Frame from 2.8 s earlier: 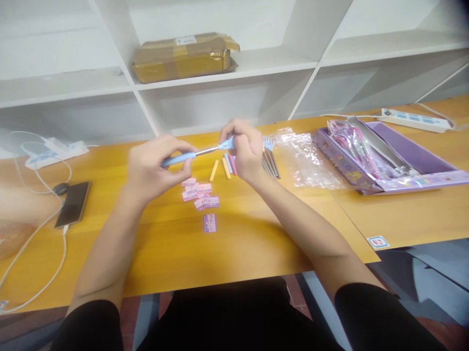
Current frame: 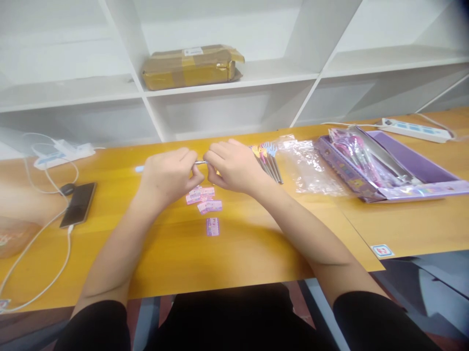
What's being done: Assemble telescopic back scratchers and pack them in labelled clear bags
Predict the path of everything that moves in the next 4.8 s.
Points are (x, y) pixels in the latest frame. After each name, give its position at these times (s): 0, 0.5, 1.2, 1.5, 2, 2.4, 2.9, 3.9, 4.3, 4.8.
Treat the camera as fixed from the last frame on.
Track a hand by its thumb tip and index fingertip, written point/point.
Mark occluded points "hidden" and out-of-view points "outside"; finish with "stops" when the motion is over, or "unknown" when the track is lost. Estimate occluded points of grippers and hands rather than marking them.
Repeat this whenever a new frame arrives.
blue telescopic back scratcher: (188, 164) (190, 167) (195, 149) (195, 149) (195, 140) (192, 140) (196, 138) (202, 132) (205, 132) (213, 133)
left hand: (189, 167)/(188, 172) (188, 165)/(183, 178) (158, 156)/(159, 163) (157, 156)/(158, 162) (142, 149)/(142, 156) (136, 151)/(131, 155) (125, 151)/(121, 154) (113, 147)/(108, 151) (117, 149)/(109, 152) (122, 149)/(117, 153)
right hand: (212, 163)/(211, 169) (211, 167)/(215, 171) (237, 135)/(244, 148) (237, 136)/(244, 148) (252, 127)/(260, 140) (253, 127)/(261, 140) (273, 119)/(271, 134) (305, 107)/(311, 127) (310, 108)/(308, 125) (319, 116)/(309, 121)

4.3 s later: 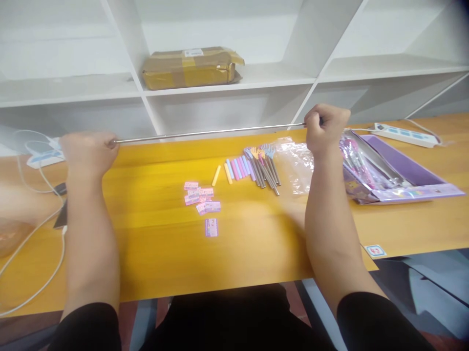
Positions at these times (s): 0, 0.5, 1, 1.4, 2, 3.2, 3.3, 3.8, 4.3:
blue telescopic back scratcher: (206, 133) (213, 134) (218, 134) (222, 137) (225, 137) (218, 137) stops
left hand: (116, 148)/(108, 151) (120, 148)/(116, 152) (128, 147)/(126, 155) (148, 153)/(150, 161) stops
right hand: (308, 111)/(306, 128) (317, 119)/(308, 124) (314, 118)/(305, 124) (300, 119)/(294, 125) (306, 116)/(297, 123) (298, 119)/(291, 125) (298, 120)/(291, 125) (296, 120)/(288, 126) (287, 110)/(282, 126)

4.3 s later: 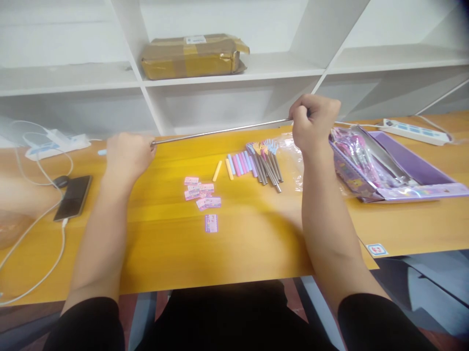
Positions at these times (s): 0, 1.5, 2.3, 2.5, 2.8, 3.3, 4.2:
blue telescopic back scratcher: (217, 132) (203, 144) (194, 154) (193, 155) (192, 160) (194, 164) (193, 168)
left hand: (148, 148)/(150, 153) (162, 154)/(164, 160) (170, 159)/(171, 167) (170, 160)/(172, 167) (175, 163)/(177, 170) (181, 167)/(184, 174) (190, 171)/(190, 179)
right hand: (293, 103)/(287, 119) (257, 126)/(246, 139) (232, 140)/(228, 153) (232, 140)/(228, 154) (220, 150)/(220, 162) (216, 154)/(217, 166) (203, 166)/(207, 175)

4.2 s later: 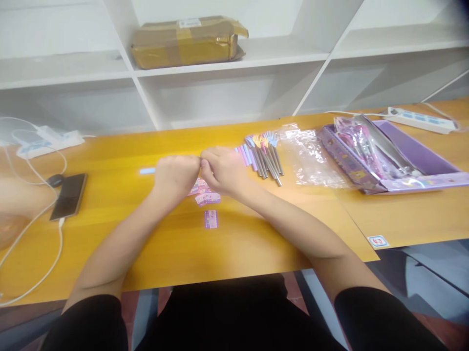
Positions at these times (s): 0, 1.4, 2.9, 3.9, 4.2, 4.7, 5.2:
blue telescopic back scratcher: (191, 164) (189, 144) (205, 119) (214, 114) (215, 114) (216, 115) (215, 123)
left hand: (187, 166)/(187, 175) (162, 151)/(163, 159) (96, 134)/(92, 142) (96, 134)/(86, 140) (98, 133)/(91, 140) (103, 133)/(96, 142) (140, 140)/(142, 150)
right hand: (200, 161)/(204, 170) (226, 124)/(231, 145) (334, 75)/(313, 113) (345, 93)/(342, 105) (342, 99)/(344, 104) (335, 100)/(337, 106) (300, 105)/(302, 111)

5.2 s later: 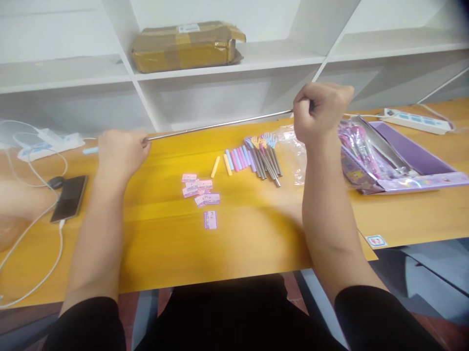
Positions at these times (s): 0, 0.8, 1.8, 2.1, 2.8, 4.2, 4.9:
blue telescopic back scratcher: (214, 126) (214, 123) (211, 124) (212, 125) (196, 143) (183, 153) (192, 168)
left hand: (141, 143)/(142, 152) (132, 140)/(132, 149) (124, 141)/(127, 150) (131, 142)/(132, 150) (157, 153)/(158, 159) (159, 159)/(161, 165) (185, 167)/(187, 177)
right hand: (296, 108)/(299, 114) (304, 106)/(305, 110) (302, 106)/(303, 111) (298, 107)/(299, 112) (244, 128)/(241, 134) (228, 143)/(225, 148) (205, 165)/(207, 171)

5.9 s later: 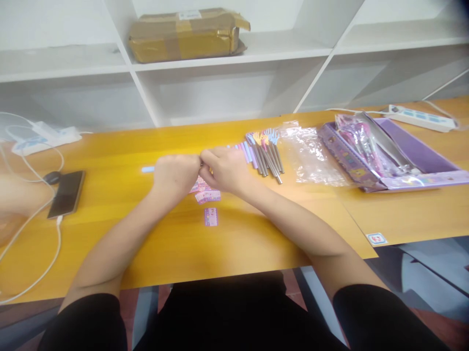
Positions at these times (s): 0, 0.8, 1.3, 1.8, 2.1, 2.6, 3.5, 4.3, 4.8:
blue telescopic back scratcher: (191, 163) (190, 161) (190, 157) (191, 141) (191, 139) (199, 116) (213, 115) (220, 124) (225, 123)
left hand: (186, 167)/(188, 175) (180, 165)/(182, 173) (177, 161)/(178, 169) (161, 146)/(161, 154) (156, 144)/(156, 151) (103, 131)/(92, 137) (108, 132)/(98, 139) (145, 141)/(142, 151) (147, 142)/(146, 151)
right hand: (203, 163)/(206, 168) (203, 159)/(206, 164) (209, 154)/(211, 159) (232, 137)/(230, 142) (235, 135)/(234, 139) (302, 107)/(303, 113) (334, 102)/(327, 104) (307, 104)/(306, 108) (316, 100)/(307, 106)

